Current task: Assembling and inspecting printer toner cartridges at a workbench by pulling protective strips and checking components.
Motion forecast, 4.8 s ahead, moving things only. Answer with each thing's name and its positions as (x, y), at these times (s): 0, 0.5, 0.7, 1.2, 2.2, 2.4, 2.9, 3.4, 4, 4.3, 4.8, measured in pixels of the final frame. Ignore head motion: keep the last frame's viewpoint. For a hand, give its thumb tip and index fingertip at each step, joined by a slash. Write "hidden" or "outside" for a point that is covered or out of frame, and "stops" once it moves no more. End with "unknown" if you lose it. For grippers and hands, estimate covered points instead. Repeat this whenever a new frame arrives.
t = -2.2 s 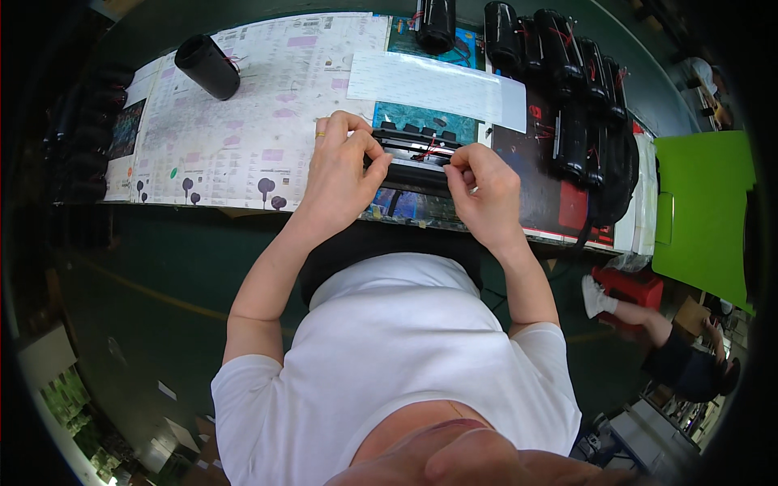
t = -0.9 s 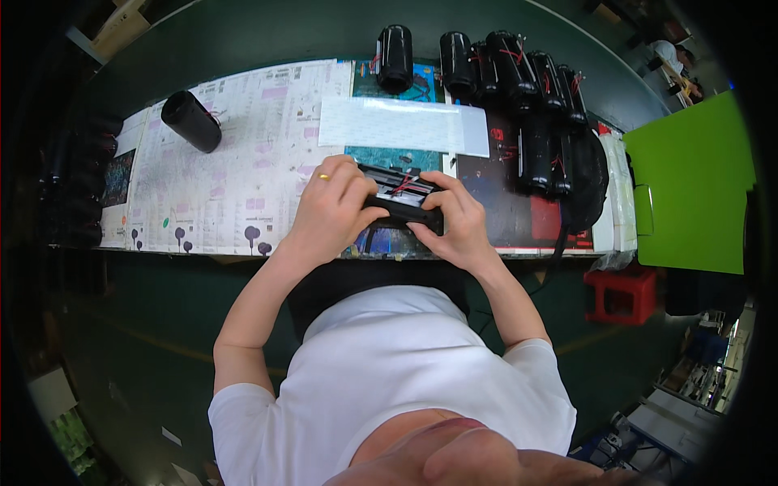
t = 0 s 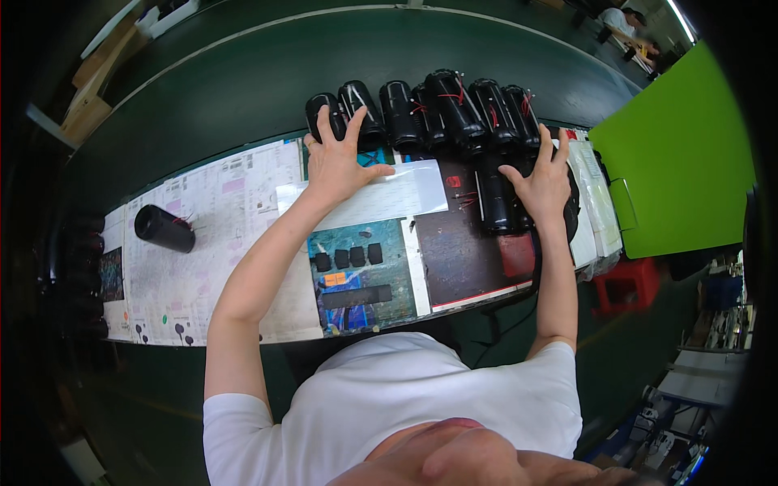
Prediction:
black cylindrical cartridge: (360, 107) (381, 85) (376, 71) (385, 48) (431, 41) (431, 41) (431, 41) hidden hidden hidden hidden
black cylindrical cartridge: (165, 228) (165, 228) (165, 228) (165, 228) (165, 228) (165, 228) (165, 228) (165, 228) (165, 228) (159, 212) (170, 224)
black cylindrical cartridge: (323, 115) (337, 103) (336, 91) (354, 64) (374, 58) stops
pile of black cartridges: (452, 112) (455, 103) (449, 85) (457, 61) (503, 66) stops
black cylindrical cartridge: (521, 115) (521, 94) (543, 99) (543, 99) (542, 94) (567, 108) stops
pair of black cartridges: (502, 194) (502, 194) (502, 194) (502, 194) (502, 194) (509, 189) (477, 122) (407, 52) (417, 79) stops
left hand: (385, 173)/(364, 108) (408, 152)/(392, 96) (405, 128)/(388, 77) (418, 96)/(402, 54) (489, 212)/(483, 147) (498, 243)/(499, 174) (467, 166)/(456, 90) (411, 85)/(400, 53) (313, 217)/(303, 189) (188, 205)/(163, 191) (165, 216)/(149, 211)
right hand: (507, 168)/(544, 126) (476, 148)/(516, 97) (461, 123)/(502, 79) (469, 102)/(493, 53) (544, 108)/(540, 84) (528, 141)/(539, 137) (488, 132)/(501, 104) (429, 56)/(449, 42) (444, 147)/(442, 133) (419, 184)/(414, 167) (410, 223)/(405, 208)

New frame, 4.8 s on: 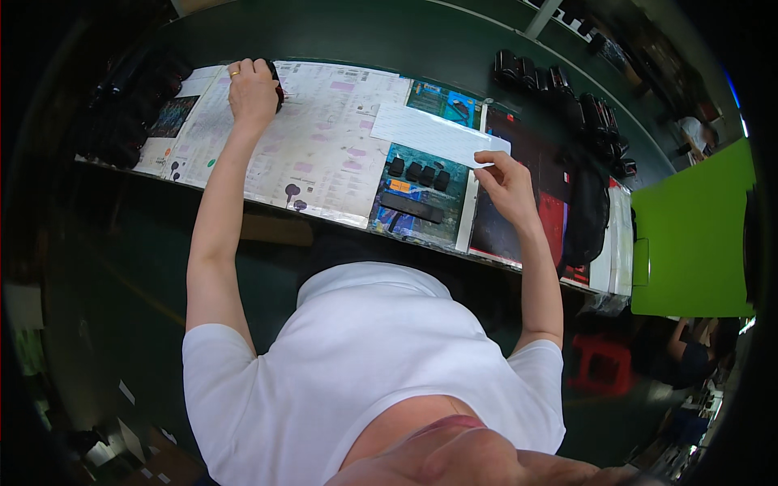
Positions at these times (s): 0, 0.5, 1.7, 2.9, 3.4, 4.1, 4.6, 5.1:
black cylindrical cartridge: (270, 87) (423, 155) (418, 192) (418, 192) (416, 196) (421, 193) (392, 189) (419, 195)
thin translucent strip: hidden hidden (477, 144) (454, 136) (424, 181) stops
left hand: (270, 78)/(260, 66) (393, 147)/(388, 144) (459, 153)/(466, 143) (431, 140)/(425, 140) (396, 176)/(391, 172) (396, 179)/(391, 167) (397, 204)/(400, 163) (397, 176)/(392, 169)
right hand: (478, 171)/(477, 160) (443, 188)/(467, 141) (489, 152)/(489, 141) (479, 143)/(478, 140) (450, 191)/(453, 189) (449, 192)/(458, 187) (400, 180)/(399, 156) (453, 186)/(455, 176)

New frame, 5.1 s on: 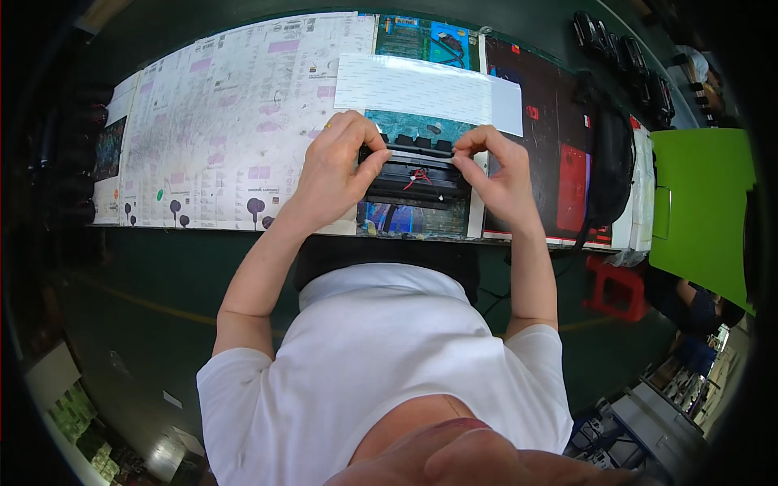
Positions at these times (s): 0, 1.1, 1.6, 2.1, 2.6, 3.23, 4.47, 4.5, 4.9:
black cylindrical cartridge: (416, 179) (411, 172) (414, 171) (406, 170) (410, 174) (419, 183) outside outside outside
thin translucent strip: (421, 154) (418, 183) (420, 181) hidden hidden hidden hidden hidden hidden
left hand: (383, 156)/(374, 150) (378, 175)/(367, 175) (373, 176)/(361, 171) (404, 193)/(402, 178) (400, 196)/(379, 175) (414, 152)/(407, 150) (212, 176)/(208, 174) (206, 184)/(202, 183) (211, 183)/(206, 184)
right hand: (459, 159)/(460, 146) (455, 183)/(459, 179) (468, 188)/(469, 188) (417, 190)/(425, 181) (439, 203)/(458, 187) (437, 205)/(457, 190) outside outside outside

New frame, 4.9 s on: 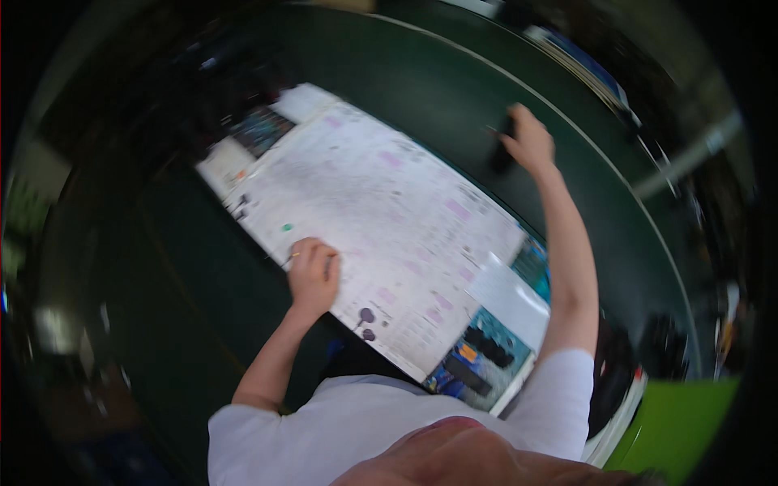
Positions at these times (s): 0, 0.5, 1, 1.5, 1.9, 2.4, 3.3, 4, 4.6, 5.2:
black cylindrical cartridge: (504, 146) (541, 173) stops
black cylindrical cartridge: hidden hidden hidden hidden hidden (395, 181) (509, 280) (482, 365) stops
black cylindrical cartridge: hidden hidden hidden hidden hidden (391, 158) (462, 249) stops
black cylindrical cartridge: hidden hidden hidden hidden hidden (395, 137) (443, 211) stops
black cylindrical cartridge: hidden hidden hidden hidden hidden (349, 147) (400, 200) (320, 165) (416, 176) (424, 188)
left hand: (335, 258)/(332, 256) (250, 145)/(234, 127) (216, 117)/(204, 88) (217, 115)/(201, 87) (214, 138)/(215, 103) (369, 198)/(397, 189) (405, 258)/(435, 259) (323, 167)/(288, 141) (419, 171)/(398, 142) (528, 332)/(547, 320)
right hand: (503, 133)/(513, 114) (503, 231)/(502, 203) (538, 318)/(546, 302) (532, 326)/(536, 318) (526, 328)/(529, 318) (524, 324)/(530, 320) (499, 296)/(526, 268) (472, 398)/(507, 358) (479, 385)/(509, 355) (544, 351)/(558, 333)

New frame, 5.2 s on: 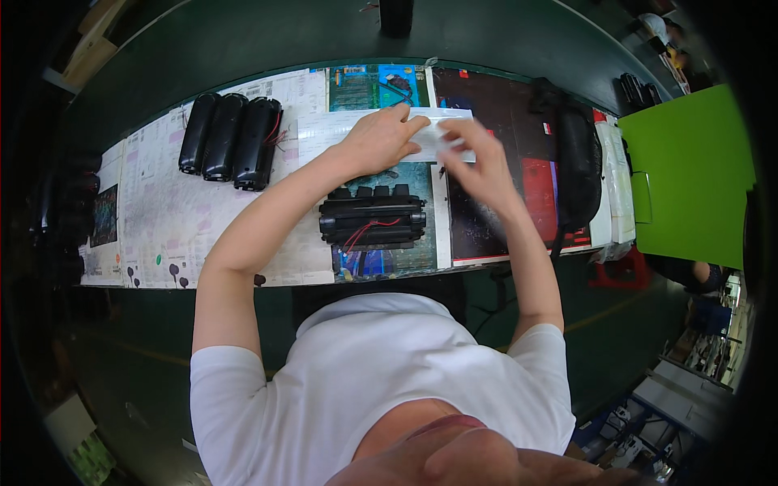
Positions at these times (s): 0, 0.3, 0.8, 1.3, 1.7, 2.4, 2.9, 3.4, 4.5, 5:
black cylindrical cartridge: (372, 222) (372, 222) (372, 222) (372, 222) (372, 222) (378, 229) (377, 227) (342, 233) (375, 222) (375, 222)
thin translucent strip: hidden (428, 113) (451, 133) (405, 122) (386, 174) (378, 207) (377, 207) hidden (377, 201) (365, 268)
left hand: (417, 149)/(427, 123) (421, 149)/(430, 119) (422, 148)/(429, 120) (387, 145)/(373, 140) (352, 180)/(341, 178) (346, 212)/(337, 208) (347, 212)/(334, 206) (348, 248)/(344, 195) (342, 210)/(336, 208) (334, 268)/(325, 265)
right hand: (441, 155)/(441, 125) (441, 123)/(438, 110) (462, 119)/(466, 118) (437, 116)/(435, 113) (416, 173)/(414, 170) (409, 208)/(413, 206) (410, 205)/(421, 199) (348, 211)/(336, 202) (409, 185)/(406, 177) (400, 267)/(401, 264)

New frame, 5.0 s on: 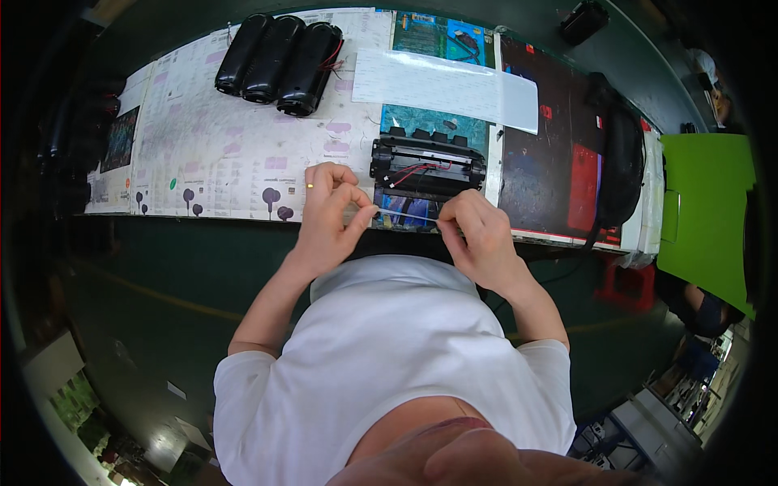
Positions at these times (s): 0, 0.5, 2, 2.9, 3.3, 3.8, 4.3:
black cylindrical cartridge: (428, 168) (428, 171) (432, 167) outside stops
black cylindrical cartridge: (309, 69) (309, 69) (309, 69) (329, 83) (430, 169) stops
thin translucent strip: (407, 215) (430, 173) hidden hidden hidden hidden hidden
left hand: (371, 210)/(363, 205) (388, 170)/(380, 165) (403, 188)/(394, 170) (322, 112)/(292, 81) (394, 177)/(398, 135) (398, 177)/(402, 130) (465, 108)/(469, 81)
right hand: (445, 221)/(449, 217) (472, 180)/(475, 176) (454, 199)/(471, 186) (449, 79)/(459, 33) (465, 198)/(473, 149) (469, 197)/(482, 154) (496, 87)/(495, 71)

